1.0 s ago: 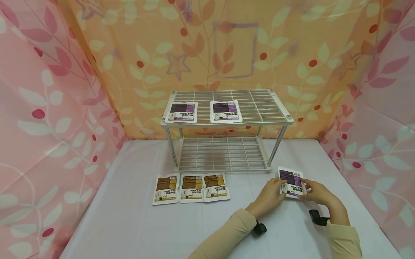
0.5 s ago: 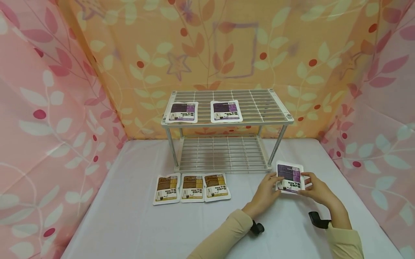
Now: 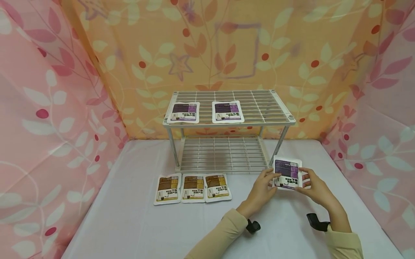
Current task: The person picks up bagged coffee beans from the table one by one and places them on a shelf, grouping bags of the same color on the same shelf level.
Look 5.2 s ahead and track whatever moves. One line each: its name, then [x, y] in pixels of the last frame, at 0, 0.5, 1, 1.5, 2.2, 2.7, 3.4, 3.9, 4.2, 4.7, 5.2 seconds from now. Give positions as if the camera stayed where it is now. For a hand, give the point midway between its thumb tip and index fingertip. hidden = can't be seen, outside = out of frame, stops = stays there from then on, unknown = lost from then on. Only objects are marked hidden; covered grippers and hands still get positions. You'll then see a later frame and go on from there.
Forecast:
purple and white coffee bag: [287, 173] [283, 166] [283, 158] [281, 151] [279, 144] [275, 138] [272, 127] [270, 119] [269, 117] [269, 113] [269, 111]
left hand: [279, 182] [274, 176] [273, 170] [271, 164] [267, 159] [264, 154] [261, 144] [262, 136] [262, 131] [264, 125] [266, 122]
right hand: [298, 180] [293, 172] [293, 166] [292, 161] [289, 156] [286, 150] [285, 140] [284, 132] [284, 127] [282, 122] [283, 119]

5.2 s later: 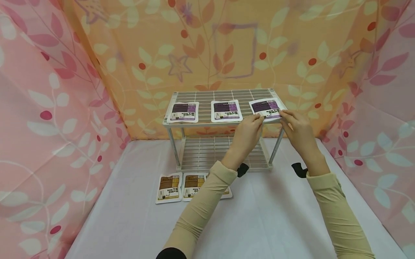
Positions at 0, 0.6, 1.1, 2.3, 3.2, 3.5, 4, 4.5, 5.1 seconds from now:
left hand: [264, 120] [265, 121] [264, 125] [251, 146] [235, 161] [229, 164] [219, 171] [212, 176] [208, 182]
right hand: [281, 117] [279, 117] [278, 118] [263, 135] [243, 154] [240, 157] [235, 163] [230, 169] [228, 180]

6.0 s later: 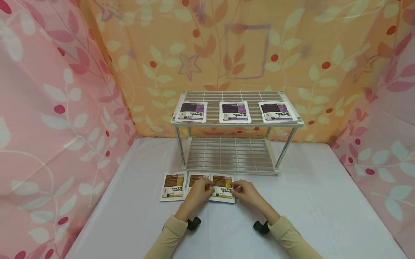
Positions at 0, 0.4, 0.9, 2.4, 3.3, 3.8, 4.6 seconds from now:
yellow-brown and white coffee bag: [223, 189] [225, 189] [229, 184] [246, 170] [253, 165] [257, 162] [259, 159]
left hand: [214, 188] [215, 189] [220, 187] [237, 177] [246, 173] [251, 170] [254, 166]
right hand: [231, 190] [232, 190] [237, 187] [254, 177] [262, 172] [264, 169] [263, 166]

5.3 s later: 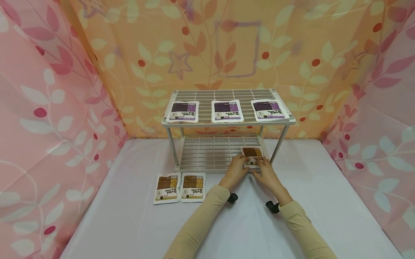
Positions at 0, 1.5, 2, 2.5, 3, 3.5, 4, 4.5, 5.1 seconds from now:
left hand: [249, 164] [237, 166] [230, 169] [224, 176] [213, 182] [201, 185] [195, 186] [196, 186] [200, 187]
right hand: [255, 165] [243, 165] [234, 169] [225, 174] [218, 180] [210, 185] [206, 187] [202, 190] [208, 190]

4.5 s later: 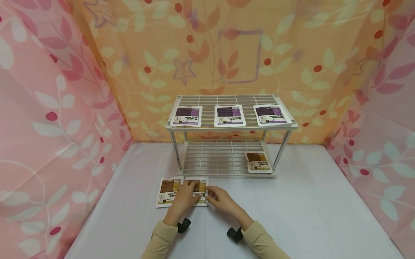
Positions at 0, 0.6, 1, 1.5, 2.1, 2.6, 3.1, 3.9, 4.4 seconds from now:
yellow-brown and white coffee bag: [196, 191] [202, 191] [206, 192] [211, 187] [220, 177] [223, 173] [225, 168] [225, 163] [226, 161]
left hand: [198, 190] [202, 191] [203, 195] [208, 191] [217, 184] [221, 182] [222, 177] [223, 171] [223, 170]
right hand: [205, 193] [210, 194] [215, 196] [220, 193] [227, 187] [231, 183] [232, 178] [232, 171] [231, 170]

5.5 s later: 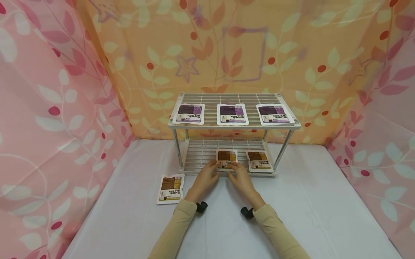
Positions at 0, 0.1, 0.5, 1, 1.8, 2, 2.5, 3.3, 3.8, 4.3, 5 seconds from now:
yellow-brown and white coffee bag: [171, 189] [171, 189] [171, 189] [171, 189] [171, 189] [171, 189] [171, 189] [173, 189] [178, 189] [184, 187] [192, 181]
left hand: [220, 170] [218, 170] [212, 173] [202, 180] [182, 184] [176, 184] [165, 189] [166, 192] [170, 192] [175, 191] [185, 187]
right hand: [227, 170] [226, 170] [218, 173] [209, 179] [192, 188] [189, 189] [183, 193] [180, 198] [185, 197] [190, 195] [198, 191]

